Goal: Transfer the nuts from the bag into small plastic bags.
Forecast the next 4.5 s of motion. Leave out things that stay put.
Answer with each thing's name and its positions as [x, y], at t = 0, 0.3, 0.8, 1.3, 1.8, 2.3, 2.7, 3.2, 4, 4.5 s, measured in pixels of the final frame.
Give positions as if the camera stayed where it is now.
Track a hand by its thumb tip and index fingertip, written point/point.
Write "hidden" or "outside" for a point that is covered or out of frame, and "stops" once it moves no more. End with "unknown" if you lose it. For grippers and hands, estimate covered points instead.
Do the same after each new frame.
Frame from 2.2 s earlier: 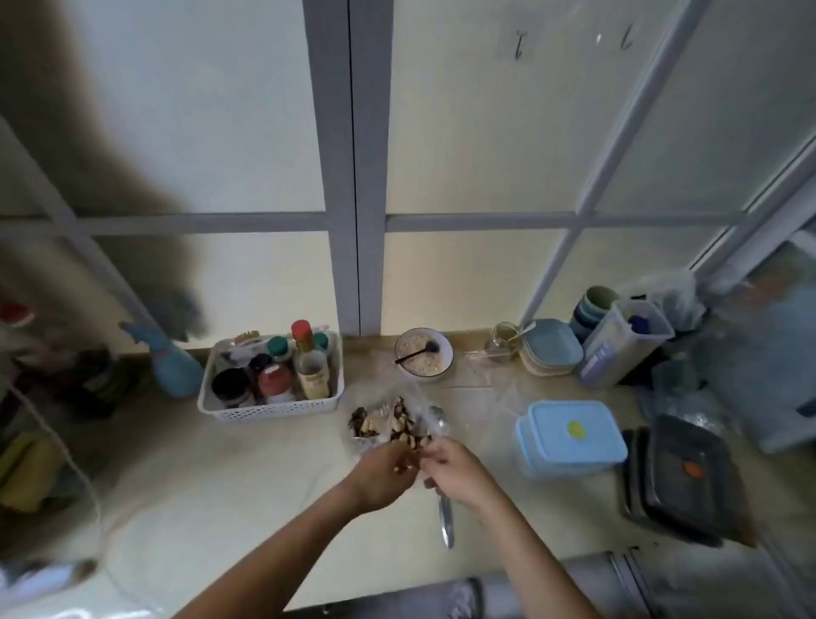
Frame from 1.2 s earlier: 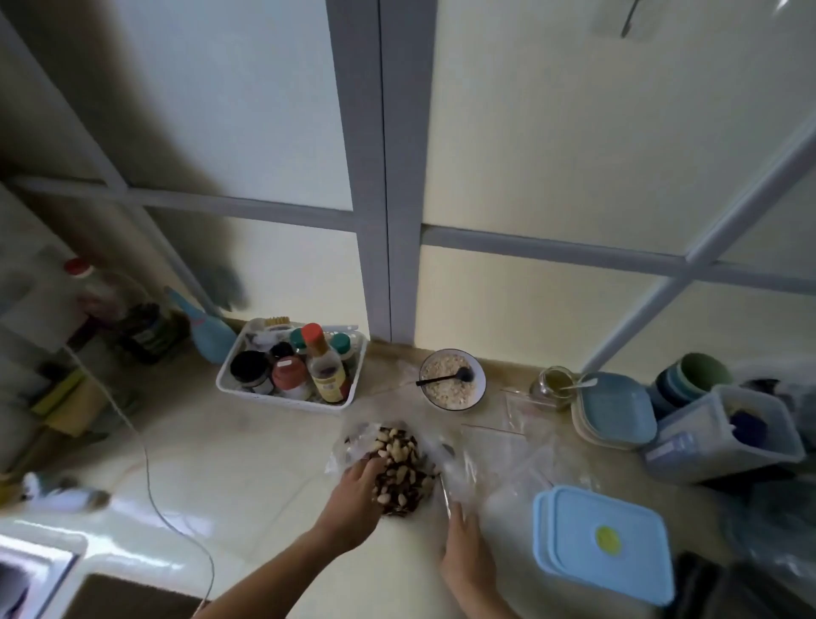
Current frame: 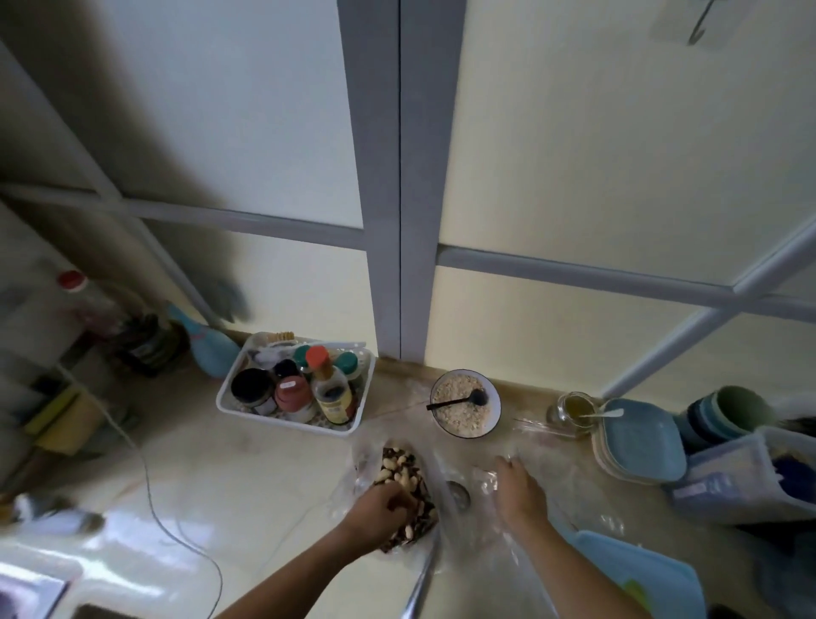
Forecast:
large clear bag of mixed nuts: [398, 491] [391, 499] [372, 521] stops
small clear zip bag: [504, 523] [502, 546] [403, 570] [396, 590] [401, 581] [392, 579] [389, 592] [393, 570] [394, 557] [396, 541]
left hand: [400, 514]/[411, 513] [408, 518]/[420, 522] [409, 527]/[402, 539] [387, 547]/[389, 561] [380, 563]/[396, 568] [385, 555]/[388, 563] [383, 559]/[386, 572] [391, 559]/[387, 565] [394, 538]/[396, 547] [382, 517]/[379, 522]
right hand: [501, 482]/[495, 464] [502, 491]/[495, 502] [399, 545]/[398, 560] [390, 561]/[395, 577] [397, 553]/[387, 572] [389, 549]/[393, 558] [399, 539]/[400, 558] [407, 549]/[410, 560] [407, 534]/[405, 569] [401, 514]/[416, 532]

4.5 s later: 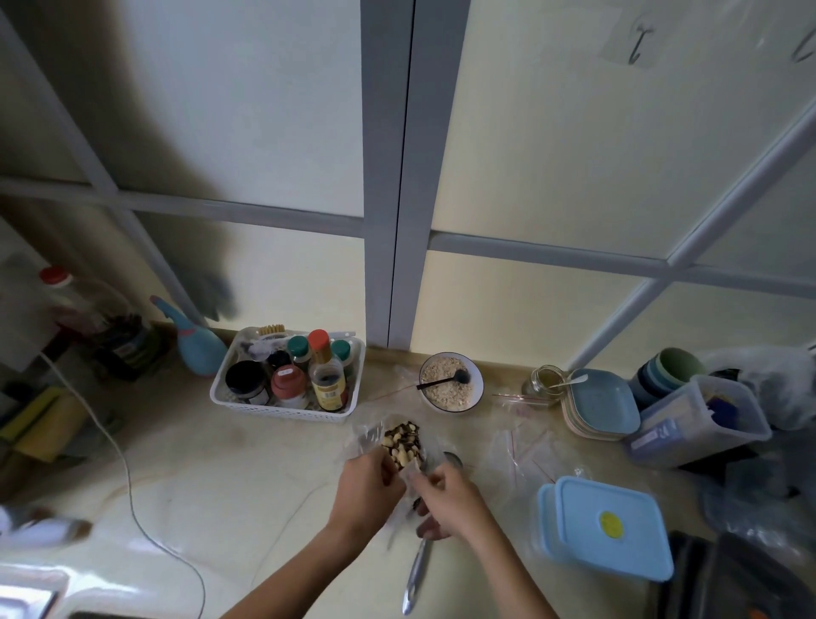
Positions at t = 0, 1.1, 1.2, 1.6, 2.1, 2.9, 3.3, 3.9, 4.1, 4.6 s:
large clear bag of mixed nuts: [400, 447] [400, 447] [400, 447] [400, 447] [400, 447] [400, 447] [407, 481] [411, 475] [420, 480] [400, 491]
long metal spoon: [425, 546] [425, 546] [425, 546] [425, 546] [434, 532] [452, 509] [462, 496] [504, 441] [498, 436] [458, 446]
small clear zip bag: [404, 502] [391, 508] [395, 504] [402, 486] [400, 492] [392, 497] [389, 484] [361, 461] [374, 461] hidden
left hand: [392, 478]/[390, 482] [382, 468]/[398, 459] [385, 493]/[409, 452] [422, 498]/[402, 461] [420, 500]/[387, 448] [405, 503]/[379, 445] [409, 491]/[387, 448] [369, 463]/[353, 450] [376, 461]/[362, 451] [429, 513]/[419, 490]
right hand: [410, 471]/[424, 488] [396, 519]/[389, 484] [404, 515]/[391, 476] [438, 480]/[427, 482] [424, 551]/[439, 547] [453, 470]/[432, 471] [440, 472]/[444, 493] [492, 437]/[491, 446] [494, 429]/[489, 442] [456, 433]/[456, 442]

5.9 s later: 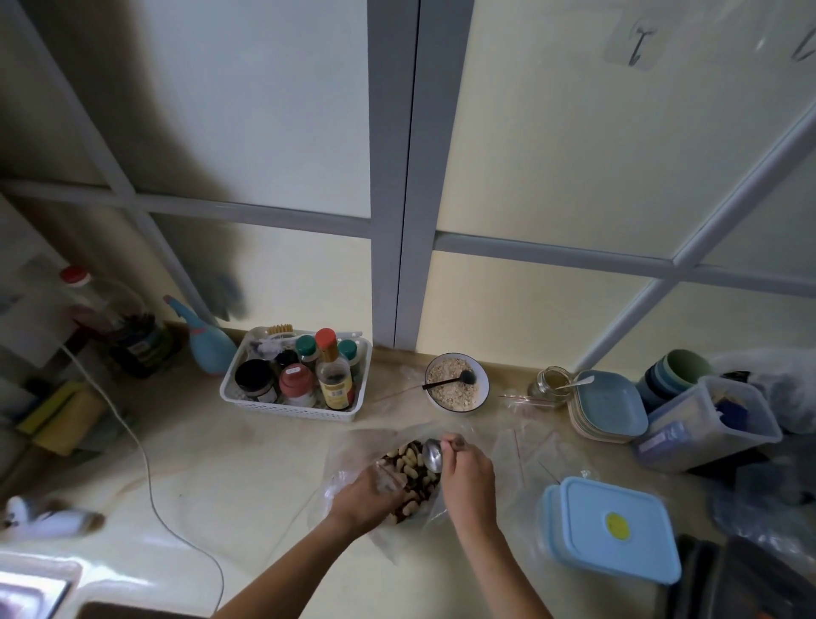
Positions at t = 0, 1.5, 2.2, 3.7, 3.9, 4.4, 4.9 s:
long metal spoon: [446, 449] [461, 451] [425, 473] [451, 459] [444, 462] [419, 467] [453, 455]
left hand: [405, 488]/[392, 482] [405, 495]/[387, 451] [411, 471]/[388, 444] [371, 489]/[386, 470] [373, 494]/[382, 467] [366, 499]/[375, 469] [382, 499]/[382, 472]
right hand: [450, 442]/[442, 445] [461, 445]/[448, 458] [409, 467]/[396, 467] [454, 451]/[450, 466] [439, 455]/[435, 463] [409, 463]/[401, 468] [458, 443]/[440, 459]

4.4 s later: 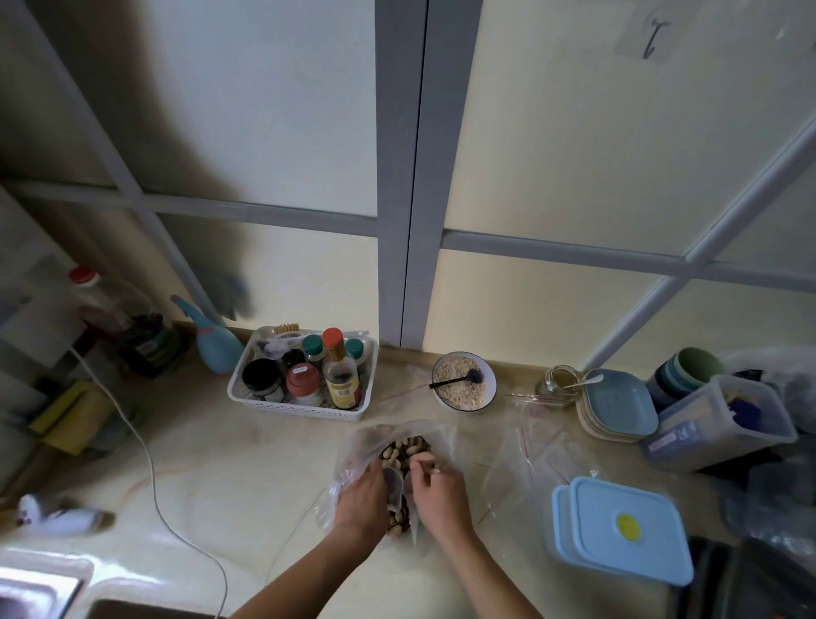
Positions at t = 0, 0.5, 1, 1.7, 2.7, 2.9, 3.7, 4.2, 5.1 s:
long metal spoon: [427, 467] [462, 455] [460, 457] [445, 468] [452, 461] [443, 458] [436, 461] [445, 469] [485, 454]
small clear zip bag: [390, 489] [391, 485] [391, 485] [396, 467] [392, 482] [387, 481] [388, 479] [386, 479] [401, 476]
left hand: [374, 499]/[383, 469] [390, 499]/[390, 472] [408, 491]/[396, 446] [414, 477]/[391, 436] [386, 476]/[397, 454] [381, 479]/[395, 456] [400, 477]/[387, 465] [399, 479]/[386, 452] [398, 484]/[392, 439]
right hand: [417, 463]/[409, 467] [466, 443]/[448, 459] [458, 451]/[445, 463] [435, 466]/[419, 456] [455, 453]/[450, 466] [445, 454]/[441, 459] [433, 459]/[432, 479] [438, 470]/[425, 473] [501, 440]/[483, 464]

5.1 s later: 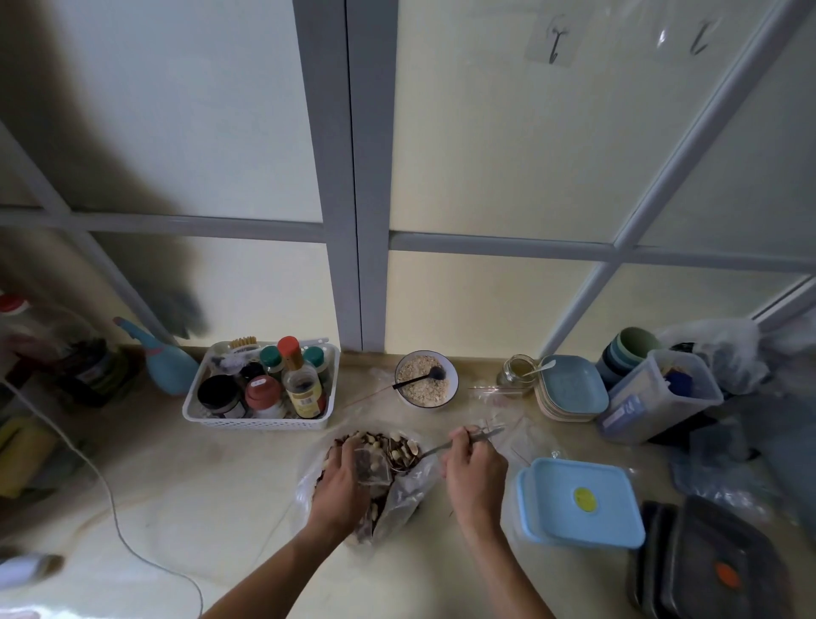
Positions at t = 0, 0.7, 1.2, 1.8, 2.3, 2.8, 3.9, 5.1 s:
large clear bag of mixed nuts: [383, 482] [366, 490] [366, 492] [362, 490] [362, 490] [374, 485] [362, 492] [350, 499]
long metal spoon: [446, 445] [394, 470] [403, 448] [398, 461] [401, 470] [426, 451] [398, 459] [388, 451]
small clear zip bag: [369, 479] [359, 478] [359, 481] [351, 473] [350, 474] [364, 480] [361, 479] [341, 469]
left hand: [365, 486]/[357, 442] [375, 477]/[349, 440] [356, 477]/[348, 444] [350, 473]/[344, 448] [347, 474]/[343, 447] [365, 472]/[350, 441] [372, 472]/[355, 440] [342, 426]/[326, 417]
right hand: [460, 431]/[445, 455] [384, 472]/[371, 464] [409, 437]/[400, 448] [398, 455]/[398, 467] [398, 460]/[387, 463] [436, 438]/[422, 461] [390, 453]/[381, 452] [385, 445]/[385, 460]

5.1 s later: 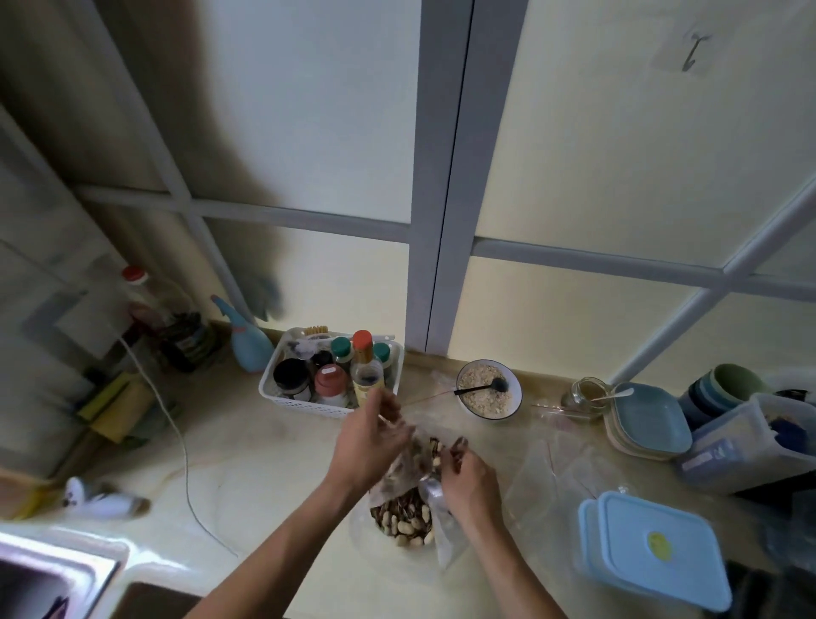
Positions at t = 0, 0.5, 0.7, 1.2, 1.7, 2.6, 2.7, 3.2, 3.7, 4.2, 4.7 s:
large clear bag of mixed nuts: [408, 510] [408, 510] [408, 510] [408, 510] [418, 470] [425, 472] [427, 470] [413, 482] stops
long metal spoon: [449, 457] [436, 462] [435, 467] [427, 463] [488, 465] [493, 470] [492, 473] [502, 470] [515, 465] stops
small clear zip bag: [398, 466] [328, 425] [316, 469] [315, 453] stops
small clear zip bag: hidden hidden hidden hidden hidden [525, 486] [538, 475] [511, 486] [465, 501] [453, 489] [444, 470]
left hand: [411, 425]/[396, 413] [326, 411]/[328, 412] [316, 439]/[317, 435] [357, 418]/[359, 398] [441, 512]/[458, 496] [435, 512]/[434, 502] [435, 518]/[435, 507] [493, 477]/[502, 482] [465, 478]/[474, 480] [443, 457]/[429, 477] [446, 447]/[443, 456]
right hand: [446, 450]/[444, 465] [437, 443]/[437, 461] [441, 448]/[441, 463] [434, 442]/[433, 457] [519, 440]/[513, 450] [536, 454]/[536, 460] [541, 436]/[543, 443] [507, 473]/[504, 467] [458, 468]/[467, 470] [454, 452]/[457, 455] [446, 433]/[454, 439]

